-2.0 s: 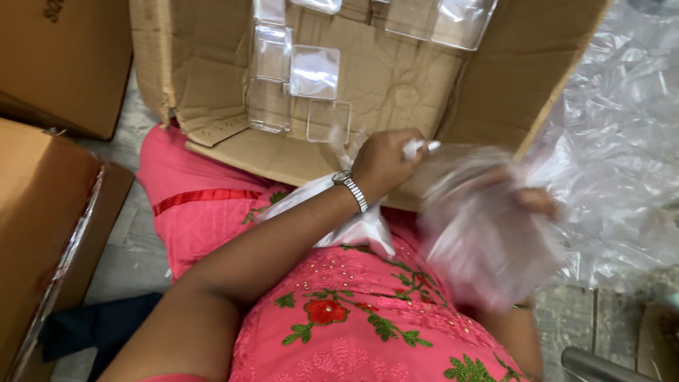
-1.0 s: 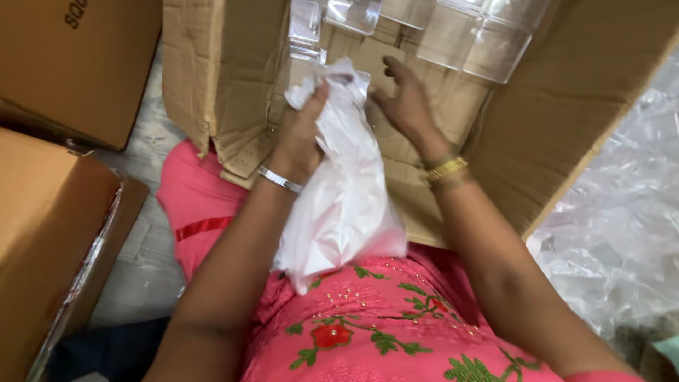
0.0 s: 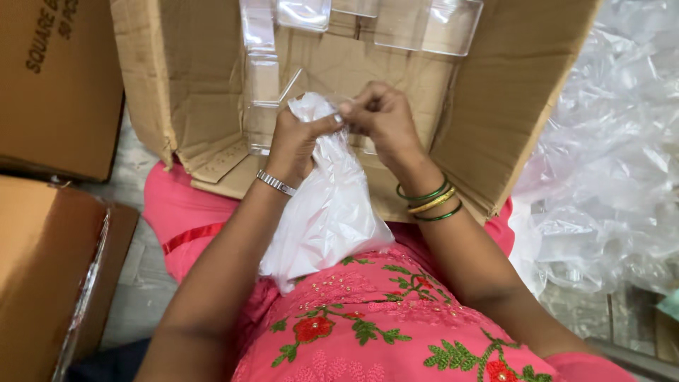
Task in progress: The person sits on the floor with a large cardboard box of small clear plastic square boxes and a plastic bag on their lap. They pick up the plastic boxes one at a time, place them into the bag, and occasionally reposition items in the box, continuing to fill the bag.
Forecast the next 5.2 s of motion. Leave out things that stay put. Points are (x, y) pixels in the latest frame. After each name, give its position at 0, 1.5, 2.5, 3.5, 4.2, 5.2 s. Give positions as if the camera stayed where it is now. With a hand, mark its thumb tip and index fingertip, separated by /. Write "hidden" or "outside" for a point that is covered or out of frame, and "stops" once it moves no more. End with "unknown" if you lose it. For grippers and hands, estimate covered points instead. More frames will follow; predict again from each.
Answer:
bunch of white plastic bags: (324, 207) (344, 201) (358, 231) (279, 212) (294, 217) (338, 244)
clear plastic square box: hidden (380, 109) (538, 240) hidden hidden hidden
thin transparent plastic bag: (342, 149) (381, 57) (500, 233) hidden hidden hidden
clear plastic square box: (330, 139) (330, 139) (330, 139) (330, 139) (338, 138) (427, 148)
left hand: (334, 114)/(324, 102) (354, 81)/(351, 90) (411, 150)/(405, 148) (283, 128)/(258, 113) (302, 128)/(277, 124) (388, 147)/(396, 140)
right hand: (354, 104)/(363, 107) (413, 98)/(407, 96) (538, 205)/(524, 198) (555, 86)/(563, 78) (366, 128)/(366, 120) (421, 179)/(438, 175)

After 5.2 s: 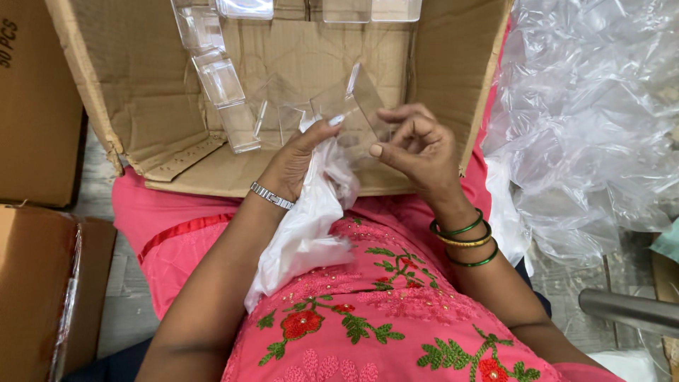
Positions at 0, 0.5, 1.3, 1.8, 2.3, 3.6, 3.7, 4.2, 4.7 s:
bunch of white plastic bags: (302, 228) (300, 232) (301, 236) (299, 242) (298, 241) (290, 220) (283, 214) (281, 187) (318, 176)
clear plastic square box: (348, 115) (337, 133) (344, 144) (343, 146) (345, 149) (342, 85) (346, 86) (392, 100) (392, 100)
left hand: (336, 125)/(347, 117) (337, 131)/(328, 114) (341, 143)/(331, 121) (342, 148)/(337, 121) (342, 156)/(330, 127) (320, 115)/(305, 103) (300, 109)/(287, 98) (297, 71)/(280, 64) (307, 49)/(324, 45)
right hand: (377, 152)/(393, 146) (378, 152)/(398, 85) (369, 175)/(377, 92) (372, 179)/(379, 93) (369, 188)/(376, 100) (355, 118)/(367, 55) (342, 113)/(361, 60) (322, 102)/(314, 90) (350, 99)/(351, 93)

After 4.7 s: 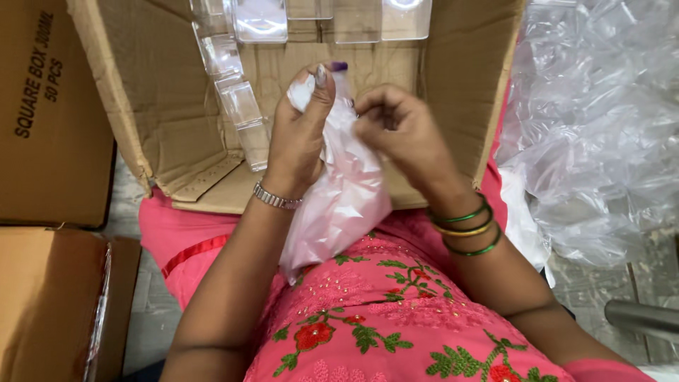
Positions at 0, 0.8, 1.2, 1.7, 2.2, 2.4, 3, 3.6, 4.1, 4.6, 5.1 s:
bunch of white plastic bags: (334, 191) (335, 202) (334, 207) (332, 192) (332, 201) (322, 186) (324, 207) (336, 235) (338, 235) (238, 204) (254, 206)
clear plastic square box: (404, 117) (404, 117) (404, 117) (404, 117) (404, 117) (404, 117) (369, 132) (414, 153) (545, 177) (621, 111) hidden
thin transparent plastic bag: (350, 143) (366, 147) (370, 150) (369, 126) (371, 128) (364, 109) (353, 114) (391, 149) (522, 177) (623, 115) hidden
clear plastic square box: hidden hidden hidden hidden hidden hidden hidden (408, 5) (408, 5) (408, 5) outside
left hand: (323, 74)/(337, 68) (332, 110)/(321, 103) (347, 112)/(344, 112) (338, 96)/(334, 85) (337, 86)/(341, 93) (323, 81)/(324, 87) (322, 102)/(322, 107) (360, 115)/(365, 123) (368, 128)/(366, 137) (222, 97)/(207, 108) (237, 104)/(212, 102)
right hand: (364, 117)/(364, 111) (397, 104)/(390, 111) (410, 96)/(396, 109) (416, 56)/(408, 60) (428, 50)/(425, 59) (409, 59)/(415, 57) (369, 103)/(366, 100) (434, 131)/(400, 129) (559, 152)/(551, 154) (588, 121)/(590, 107) outside

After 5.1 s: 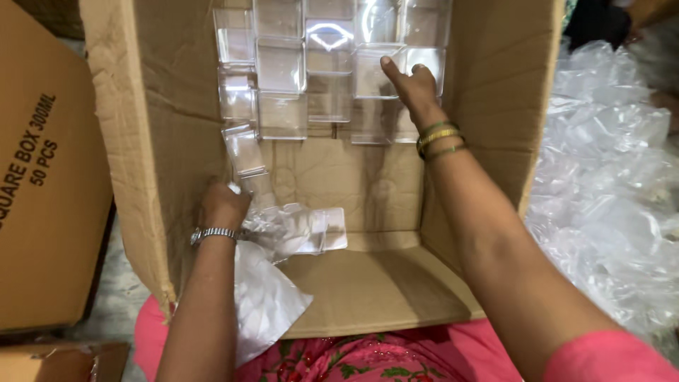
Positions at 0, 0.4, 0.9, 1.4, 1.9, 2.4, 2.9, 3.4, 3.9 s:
bunch of white plastic bags: (260, 297) (266, 300) (267, 282) outside (296, 358) (273, 365) (256, 366) (286, 372) outside
clear plastic square box: (423, 72) (400, 142) (373, 224) stops
clear plastic square box: (306, 230) (306, 230) (306, 230) (309, 223) (267, 191) (233, 220) (246, 222) (286, 248) (344, 278)
clear plastic square lid: (329, 228) (329, 228) (329, 228) hidden hidden hidden (290, 190) (308, 245) (347, 257)
left hand: (252, 191)/(226, 186) (258, 193)/(241, 186) (275, 190)/(272, 175) outside (302, 263)/(300, 251) (235, 254)/(253, 236) (228, 247)/(250, 236) (266, 259)/(294, 235) (311, 290)/(332, 260)

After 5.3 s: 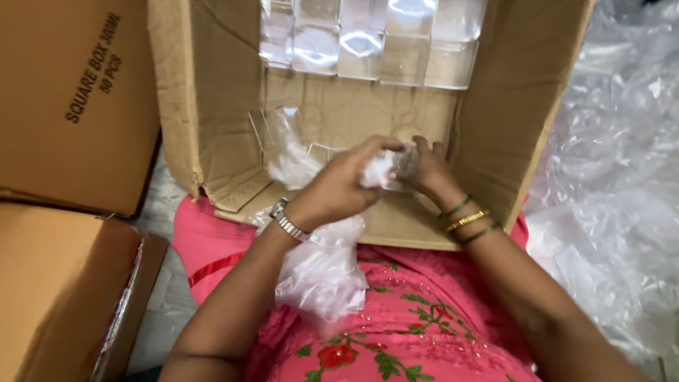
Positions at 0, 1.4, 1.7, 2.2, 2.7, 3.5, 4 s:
bunch of white plastic bags: (321, 260) (327, 277) (310, 299) (326, 233) (333, 238) (333, 277) (334, 266)
clear plastic square box: (401, 168) hidden (404, 185) (404, 185) (393, 166) (403, 218) (473, 292)
thin transparent plastic bag: hidden (412, 179) (428, 213) (404, 125) (391, 149) (372, 215) (456, 279)
left hand: (379, 194)/(400, 148) (393, 190)/(380, 189) (387, 242)/(380, 244) (377, 139)/(377, 144) (368, 134)/(365, 143) (387, 195)/(393, 197) (424, 204)/(422, 205)
right hand: (395, 172)/(416, 131) (453, 156)/(450, 158) (488, 181)/(469, 203) (459, 131)/(455, 132) (427, 148)/(423, 141) (446, 254)/(424, 193) (480, 264)/(447, 234)

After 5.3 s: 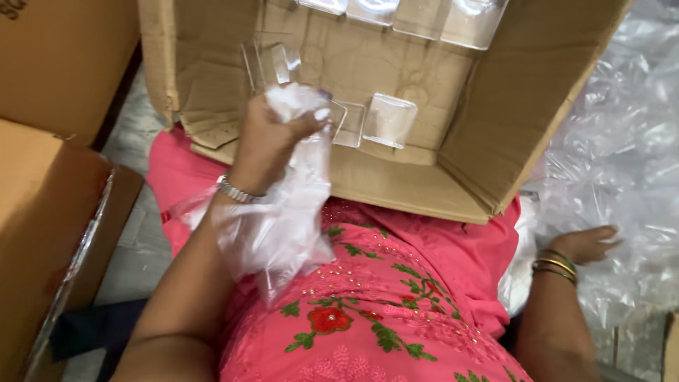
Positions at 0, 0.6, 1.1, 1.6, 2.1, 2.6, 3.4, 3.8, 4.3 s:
bunch of white plastic bags: (284, 218) (328, 205) (310, 206) (325, 206) (314, 214) (323, 220) (315, 210) (329, 195) (325, 192)
thin transparent plastic bag: hidden (372, 172) (379, 154) (382, 172) (375, 176) (373, 195) (413, 161) (368, 117) (366, 103)
left hand: (320, 118)/(316, 100) (400, 133)/(393, 115) (377, 123)/(374, 113) (385, 123)/(376, 105) (378, 125)/(376, 133) (377, 150)/(373, 130) (370, 113)/(373, 112) (362, 99)/(350, 106) (364, 53)/(359, 66)
right hand: (614, 224)/(629, 239) (405, 148)/(408, 135) (430, 139)/(430, 132) (426, 131)/(432, 117) (411, 149)/(407, 155) (409, 160)/(404, 148) (511, 108)/(497, 118) (407, 104)/(410, 89) (412, 86)/(407, 82)

